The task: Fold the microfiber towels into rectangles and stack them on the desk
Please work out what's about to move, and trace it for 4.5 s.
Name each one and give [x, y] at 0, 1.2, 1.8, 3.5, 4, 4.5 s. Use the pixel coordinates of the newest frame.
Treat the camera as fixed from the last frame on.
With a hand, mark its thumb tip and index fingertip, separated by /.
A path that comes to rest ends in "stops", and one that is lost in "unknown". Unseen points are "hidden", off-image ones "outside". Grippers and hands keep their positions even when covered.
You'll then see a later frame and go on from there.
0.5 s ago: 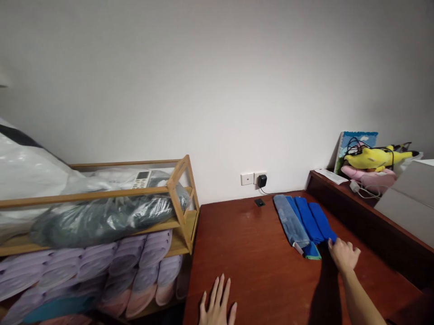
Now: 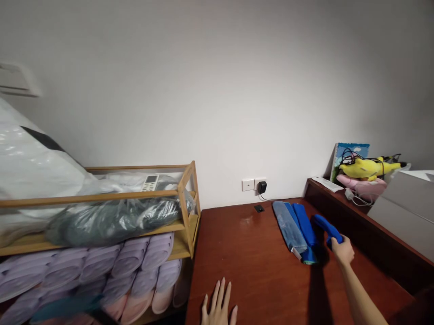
royal blue microfiber towel: [328, 228] [287, 238] [254, 311] hidden [217, 321] outside
gray-blue microfiber towel: [289, 227] [277, 250] [280, 305] [323, 229] [326, 257] [326, 257]
right hand: [334, 236]/[340, 235] [293, 275]/[282, 254] outside/[267, 305] [320, 242]/[322, 227] [300, 300]/[298, 280] [249, 318]/[250, 306]

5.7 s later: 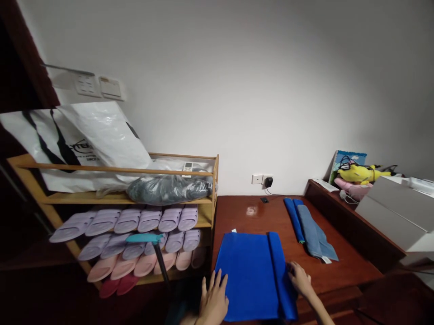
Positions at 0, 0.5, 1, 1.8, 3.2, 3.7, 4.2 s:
royal blue microfiber towel: [253, 274] [252, 272] [262, 275] [261, 274] [262, 252] [270, 260] [263, 271]
left hand: [224, 299]/[228, 274] [243, 282]/[240, 262] [234, 284]/[234, 264] [239, 276]/[236, 259] unknown
right hand: [290, 271]/[285, 260] [269, 274]/[269, 261] [302, 276]/[300, 265] [282, 276]/[283, 261] [302, 230]/[304, 230] [299, 257]/[299, 249] [300, 262]/[300, 253]

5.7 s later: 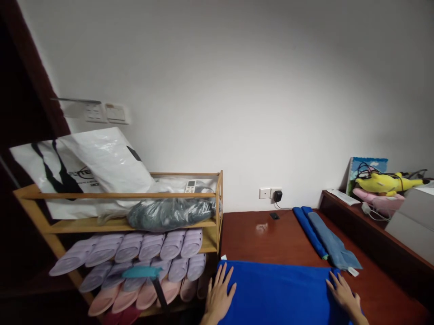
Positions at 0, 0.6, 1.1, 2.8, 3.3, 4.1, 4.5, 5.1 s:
royal blue microfiber towel: [279, 293] [281, 284] [282, 281] [285, 288] [285, 293] [285, 300] [283, 286] [287, 287]
right hand: [328, 281]/[330, 272] [325, 271]/[330, 263] [328, 270]/[331, 260] unknown

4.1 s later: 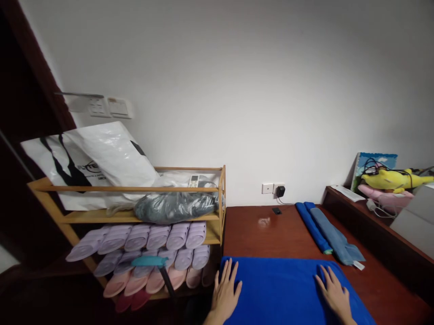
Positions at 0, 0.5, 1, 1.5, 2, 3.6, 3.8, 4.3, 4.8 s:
royal blue microfiber towel: [286, 292] [284, 279] [288, 280] [292, 276] [292, 276] [299, 292] [300, 290] [300, 285] [280, 284]
left hand: [237, 284]/[237, 264] [241, 273]/[239, 256] [251, 267]/[248, 251] [258, 266]/[254, 250] [260, 267]/[255, 251] [281, 250]/[281, 247] [288, 246]/[284, 241] [288, 244]/[284, 240] [279, 222]/[276, 225]
right hand: [320, 279]/[323, 269] [310, 266]/[316, 254] [314, 257]/[318, 245] [318, 255]/[321, 244] [326, 258]/[329, 246] unknown

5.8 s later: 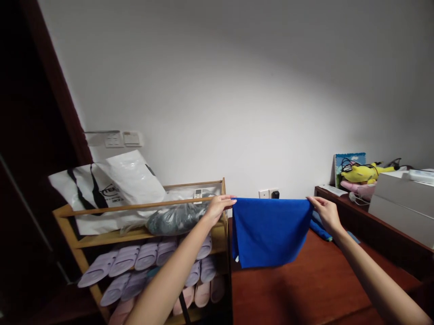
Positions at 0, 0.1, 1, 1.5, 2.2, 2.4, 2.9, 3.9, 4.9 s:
royal blue microfiber towel: [270, 230] [270, 229] [271, 241] [277, 257] [272, 267] [270, 273] [268, 272] [263, 266] [266, 271]
left hand: [238, 200]/[236, 198] [238, 201]/[236, 198] [236, 211]/[236, 212] [227, 231]/[227, 239] [231, 249]/[228, 256] [241, 242]/[240, 245] [241, 247]/[238, 243] [249, 259]/[246, 247] [261, 302]/[261, 282]
right hand: [309, 197]/[307, 197] [308, 198]/[305, 199] [311, 208]/[309, 208] [330, 222]/[331, 221] [306, 234]/[310, 239] [290, 233]/[293, 235] [277, 240]/[277, 237] [277, 268]/[279, 257] unknown

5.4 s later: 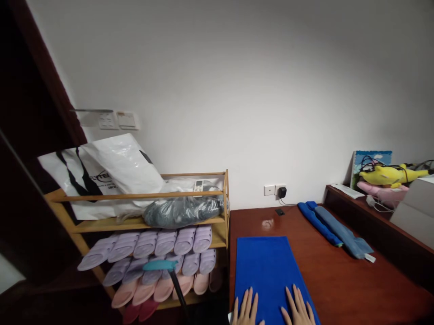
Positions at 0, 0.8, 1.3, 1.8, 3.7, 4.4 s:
royal blue microfiber towel: [266, 272] [265, 264] [261, 255] [256, 236] stops
blue towel with green trim: [319, 225] [319, 225] [319, 225] [319, 225] [318, 227] [303, 294]

